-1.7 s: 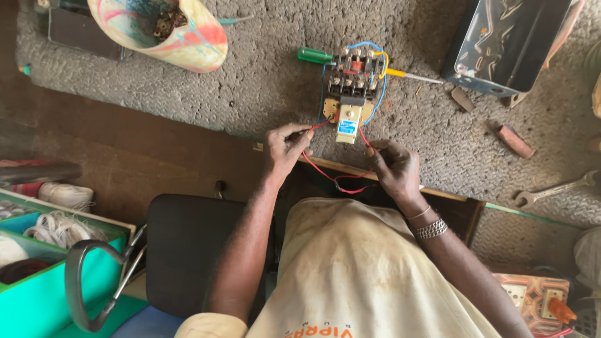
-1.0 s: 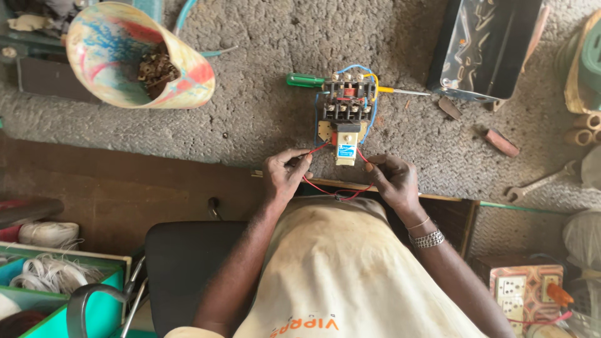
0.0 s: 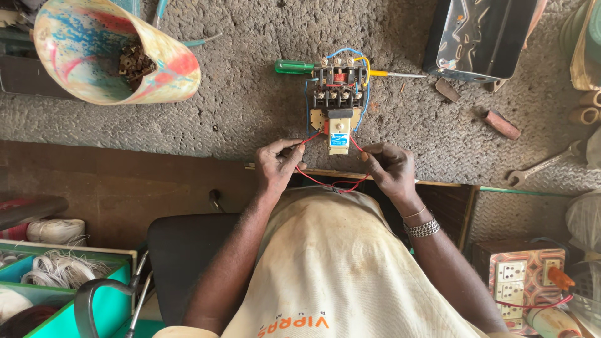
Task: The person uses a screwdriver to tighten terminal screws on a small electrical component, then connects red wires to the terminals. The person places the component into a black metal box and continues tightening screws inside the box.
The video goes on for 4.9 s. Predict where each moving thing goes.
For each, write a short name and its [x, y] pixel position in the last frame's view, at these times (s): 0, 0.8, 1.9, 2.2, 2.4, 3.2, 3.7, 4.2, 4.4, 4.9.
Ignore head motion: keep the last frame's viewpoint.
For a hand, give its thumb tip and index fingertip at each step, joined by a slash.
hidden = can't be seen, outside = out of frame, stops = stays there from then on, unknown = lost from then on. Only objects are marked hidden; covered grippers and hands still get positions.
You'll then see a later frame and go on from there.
red wire lead with orange plug: [334, 188] [334, 192] [505, 138] [481, 110] [449, 115] [516, 44] [547, 47] [541, 46] [542, 50] [549, 64]
left hand: [302, 148]/[302, 143] [300, 151]/[302, 145] outside outside outside [347, 34]/[351, 39] [361, 47]/[372, 37] [367, 51]/[371, 46] [369, 50]/[374, 47] [366, 52]/[370, 51]
right hand: [363, 156]/[364, 155] [361, 159]/[361, 156] outside outside outside [406, 55]/[383, 33] [363, 38]/[367, 16] [355, 29]/[362, 20] [355, 30]/[360, 23] [395, 48]/[394, 36]

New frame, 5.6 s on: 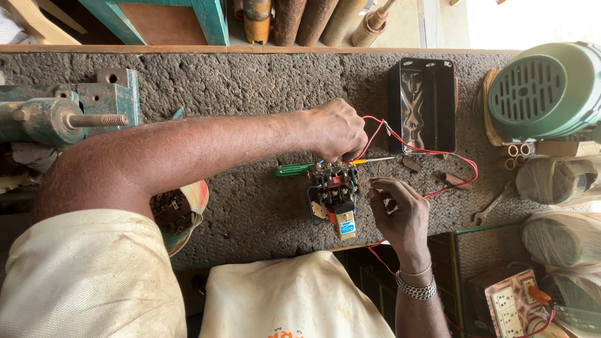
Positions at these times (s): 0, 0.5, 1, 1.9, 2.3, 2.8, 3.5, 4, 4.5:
red wire lead with orange plug: [474, 167] [476, 172] [479, 174] [478, 177] stops
right hand: [373, 191]/[373, 184] [367, 195]/[367, 188] [367, 194]/[366, 184] [355, 204]/[347, 179] [354, 204]/[347, 179] [344, 209]/[337, 185] [349, 208]/[346, 183] [344, 211]/[340, 184] [340, 210]/[335, 186]

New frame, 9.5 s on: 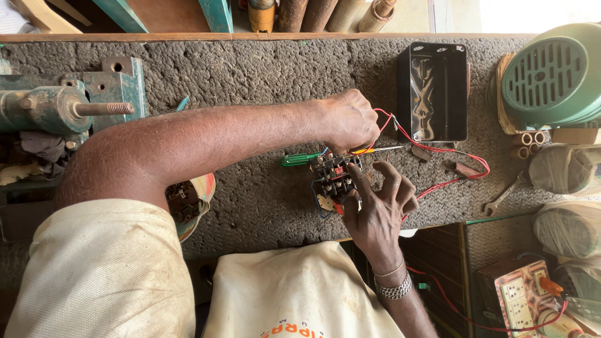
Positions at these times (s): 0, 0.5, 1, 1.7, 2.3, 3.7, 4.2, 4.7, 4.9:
red wire lead with orange plug: [487, 165] [486, 165] [487, 166] [487, 167] [487, 167] [489, 171] [523, 171] outside outside
left hand: [341, 143]/[350, 139] [342, 144]/[350, 139] [341, 144]/[351, 141] [343, 145]/[352, 142] [343, 145]/[352, 142] [343, 143]/[353, 144] [404, 140]/[410, 135] [524, 196]/[535, 193] [564, 226]/[572, 223]
right hand: [350, 199]/[348, 168] [343, 201]/[338, 170] [350, 199]/[348, 166] [341, 203]/[335, 173] [354, 202]/[350, 168] [364, 202]/[360, 172] [443, 239]/[455, 219] [564, 300]/outside [544, 283]/[564, 278]

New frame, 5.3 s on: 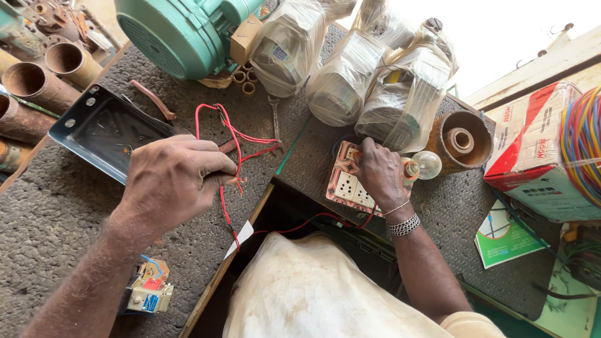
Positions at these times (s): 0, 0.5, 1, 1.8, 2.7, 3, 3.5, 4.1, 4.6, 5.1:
electrical contactor with blue and yellow wires: [146, 288] [146, 288] [146, 288] [146, 288] [146, 288] [146, 288] [146, 288] [138, 294] [141, 293] [125, 292]
red wire lead with orange plug: [261, 146] [266, 149] [268, 149] [220, 216] [289, 106] [266, 108] [297, 135] stops
black metal box: [105, 131] [105, 131] [105, 131] [105, 131] [105, 131] [105, 131] [105, 131] [105, 131] [105, 131] [135, 136]
green and yellow screwdriver: [127, 241] [127, 241] [127, 241] [127, 241] [127, 241] [127, 241] [127, 241] [130, 253] [114, 234] [144, 110]
left hand: [226, 179]/[227, 173] [228, 189]/[228, 183] [222, 189]/[226, 182] [258, 104]/[256, 108] [309, 134]/[307, 112] [289, 194]/[289, 167] [127, 334]/[64, 327] [133, 321]/[84, 306] [137, 320]/[98, 307] [123, 310]/[79, 294]
right hand: [363, 160]/[367, 152] [369, 154]/[372, 149] [361, 153]/[373, 147] [330, 99]/[345, 90] [290, 101]/[287, 97] [266, 114]/[265, 109] [171, 215]/[157, 208] [156, 217]/[137, 215] [132, 220]/[126, 219] [158, 131]/[163, 116]

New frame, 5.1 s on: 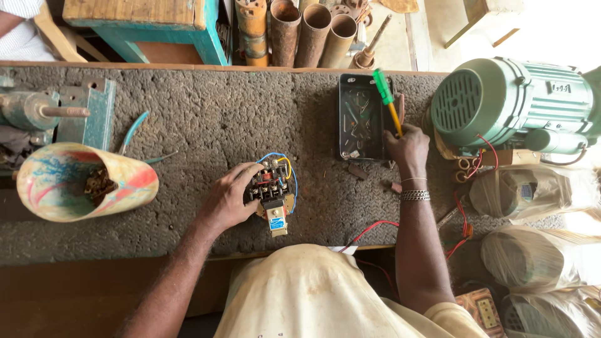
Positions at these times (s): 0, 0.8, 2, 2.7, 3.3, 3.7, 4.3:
electrical contactor with blue and yellow wires: [270, 192] [271, 194] [271, 194] [255, 188] [328, 196] [331, 176] [285, 158]
black metal box: [365, 117] [391, 101] [241, 55] [153, 151] [236, 133] [293, 167] [277, 169]
green and yellow screwdriver: [393, 113] [411, 165] [388, 153] [361, 155] stops
left hand: [257, 199]/[259, 165] [365, 130]/[355, 87] [209, 56]/[184, 38] [116, 176]/[98, 155] [202, 125]/[206, 120] [267, 154]/[266, 162] [262, 169]/[257, 138]
right hand: [386, 132]/[397, 127] [405, 122]/[409, 126] [392, 165]/[397, 159] [256, 205]/[271, 183] [332, 213]/[351, 201] [345, 199]/[359, 192] [294, 180]/[309, 168]

